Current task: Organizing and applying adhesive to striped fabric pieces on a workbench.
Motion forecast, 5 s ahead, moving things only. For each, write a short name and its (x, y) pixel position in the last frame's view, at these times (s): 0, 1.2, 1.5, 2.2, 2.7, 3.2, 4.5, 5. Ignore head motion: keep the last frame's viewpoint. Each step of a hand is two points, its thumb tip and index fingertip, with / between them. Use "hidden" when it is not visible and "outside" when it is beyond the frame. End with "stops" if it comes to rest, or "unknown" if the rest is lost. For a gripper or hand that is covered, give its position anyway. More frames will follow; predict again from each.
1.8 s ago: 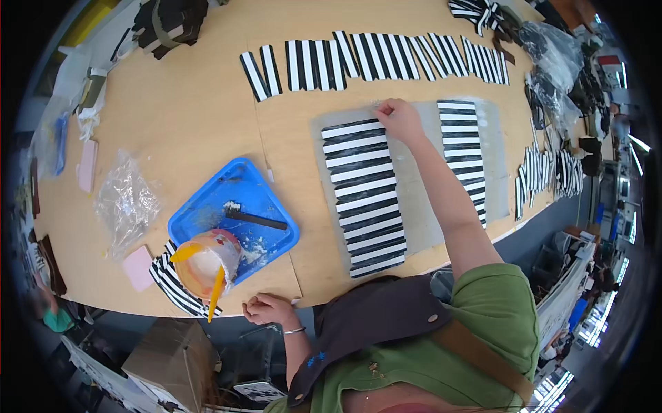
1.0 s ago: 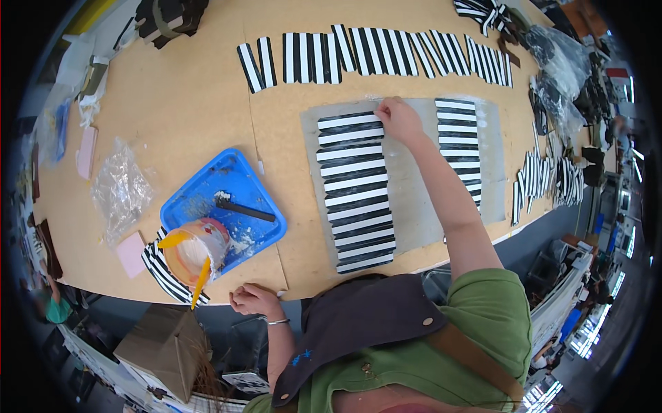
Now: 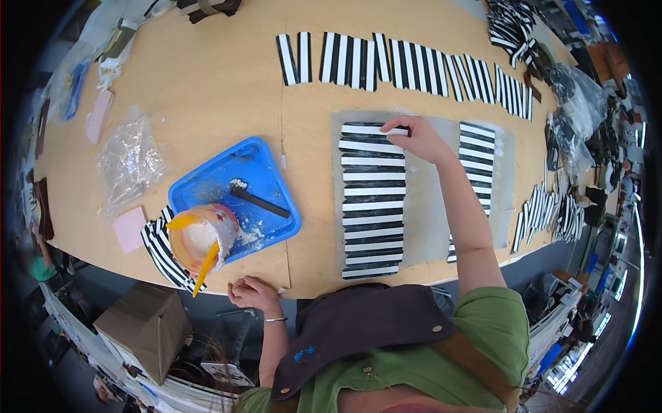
pair of black-and-white striped strips: (373, 138) (265, 65) stops
black-and-white striped strip: (372, 161) (372, 161) (372, 161) (372, 161) (364, 160) (225, 62) (230, 71) (230, 71)
right hand: (390, 139)/(386, 133) (271, 89)/(278, 78) (377, 122)/(378, 116) (405, 155)/(407, 153) (388, 160)/(384, 156) (231, 79)/(236, 76) (402, 170)/(406, 167) (396, 173)/(388, 173)

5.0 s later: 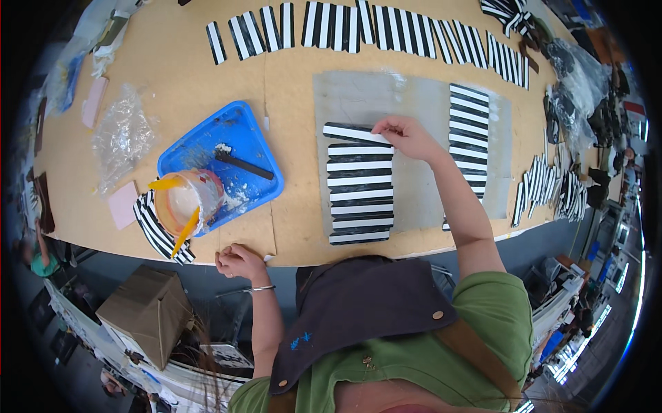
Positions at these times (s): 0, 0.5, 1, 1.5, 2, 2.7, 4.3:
black-and-white striped strip: (357, 133) (304, 21) (299, 27) stops
bunch of four striped strips: (360, 172) (360, 172) (360, 172) (360, 172) (359, 173) (361, 174) (184, 67)
left hand: (232, 244)/(229, 249) (235, 248)/(232, 253) (235, 248)/(234, 253) (233, 244)/(231, 250) (232, 243)/(229, 248) (230, 243)/(228, 248) (253, 251)/(248, 253)
right hand: (384, 134)/(375, 133) (309, 23)/(306, 17) (314, 41)/(316, 40) (396, 145)/(398, 144) (391, 150)/(389, 141) (377, 181)/(372, 167) (190, 64)/(202, 50)

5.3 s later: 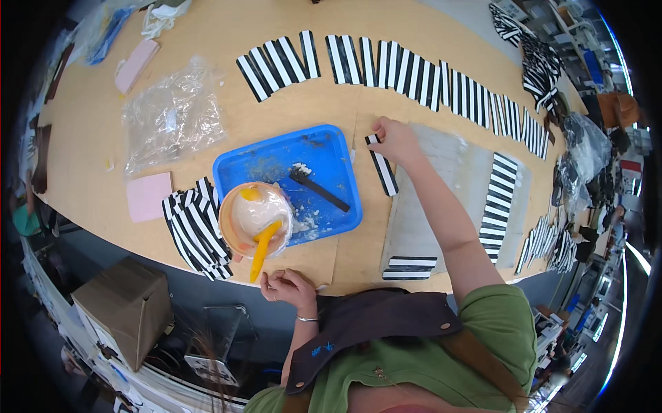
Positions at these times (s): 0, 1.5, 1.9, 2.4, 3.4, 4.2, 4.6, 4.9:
black-and-white striped strip: (382, 165) (351, 16) stops
pair of black-and-white striped strips: (410, 268) (410, 268) (410, 268) (410, 268) (404, 266) (429, 242) (408, 16) (372, 17)
left hand: (286, 271)/(280, 272) (285, 283)/(271, 284) (284, 278)/(280, 281) (270, 266)/(264, 273) (364, 287)/(359, 286) (343, 249)/(340, 246) (355, 256)/(351, 253) (355, 263)/(354, 260)
right hand: (374, 142)/(379, 130) (354, 18)/(353, 25) (390, 79)/(387, 83) (454, 239)/(454, 235) (421, 256)/(422, 250) (431, 241)/(423, 232) (400, 25)/(403, 17) (370, 19)/(372, 18)

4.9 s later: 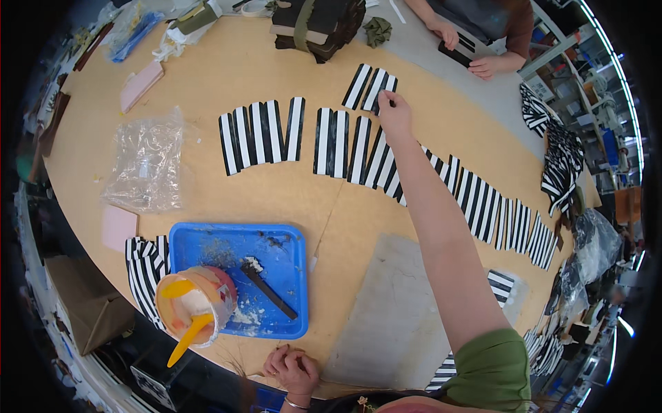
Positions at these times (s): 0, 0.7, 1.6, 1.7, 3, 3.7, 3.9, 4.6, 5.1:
bunch of three striped strips: (500, 285) (500, 285) (500, 285) (500, 285) (491, 285) (521, 266) (552, 212) (527, 186) (527, 186)
left hand: (301, 358)/(300, 356) (291, 343)/(285, 339) (277, 335)/(264, 332) (275, 335)/(263, 332) (272, 337)/(260, 333) (268, 338)/(256, 335) (266, 340)/(254, 337) (266, 343)/(248, 335) (266, 337)/(249, 331)
right hand: (378, 92)/(382, 91) (509, 272)/(508, 270) (501, 270)/(502, 270) (502, 269)/(503, 271) (490, 295)/(490, 285) (517, 282)/(526, 259) (542, 226)/(556, 208) (522, 214)/(524, 208) (491, 297)/(493, 295)

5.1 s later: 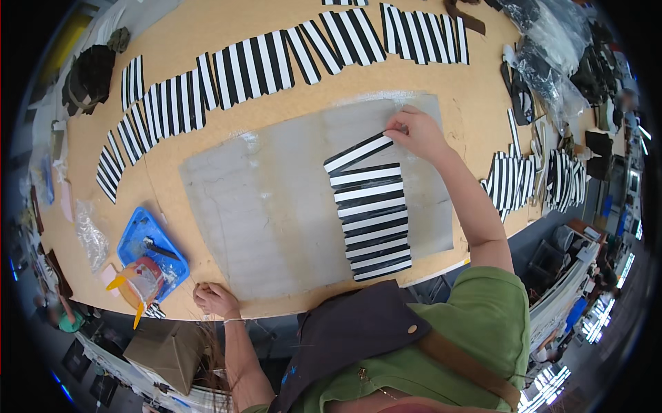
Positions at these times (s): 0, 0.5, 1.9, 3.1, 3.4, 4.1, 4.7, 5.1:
black-and-white striped strip: (359, 152) (360, 150) (322, 1) outside outside outside (307, 5) hidden
left hand: (209, 283)/(200, 284) (209, 284)/(202, 286) (213, 286)/(207, 289) (215, 289)/(210, 291) (215, 289)/(209, 292) (215, 289)/(211, 292) (212, 286)/(206, 290) (209, 282)/(202, 286)
right hand: (391, 135)/(393, 131) (386, 127)/(388, 124) (333, 22)/(344, 13) (326, 12)/(326, 6) (321, 6)/(317, 2) (324, 10)/(323, 1) (347, 16)/(344, 12) (397, 164)/(399, 162)

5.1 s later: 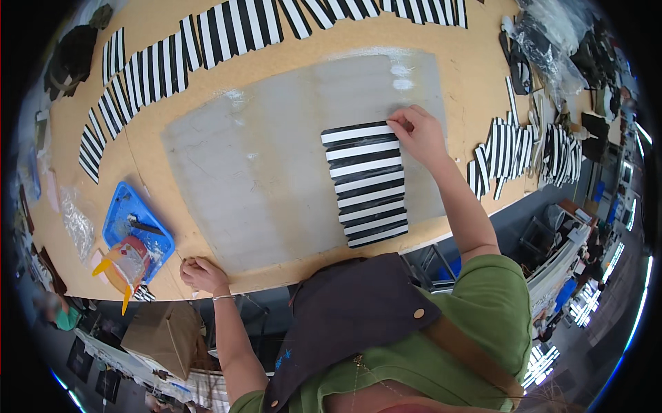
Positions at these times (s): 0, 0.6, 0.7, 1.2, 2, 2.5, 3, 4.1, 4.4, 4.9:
bunch of three striped strips: (363, 149) (362, 149) (363, 153) (363, 152) (365, 153) (353, 105) outside hidden hidden hidden
left hand: (197, 257)/(190, 261) (195, 253)/(187, 256) (195, 253)/(187, 256) (196, 254)/(189, 258) (195, 253)/(188, 256) (200, 250)/(194, 253) (206, 259)/(203, 262) (196, 248)/(187, 252) stops
right hand: (393, 122)/(394, 121) (392, 121)/(399, 117) (390, 126)/(396, 119) (388, 138)/(387, 129) (386, 169)/(372, 149) (371, 130)/(359, 101) outside (404, 163)/(407, 158) (402, 159)/(405, 155) (400, 165)/(407, 160)

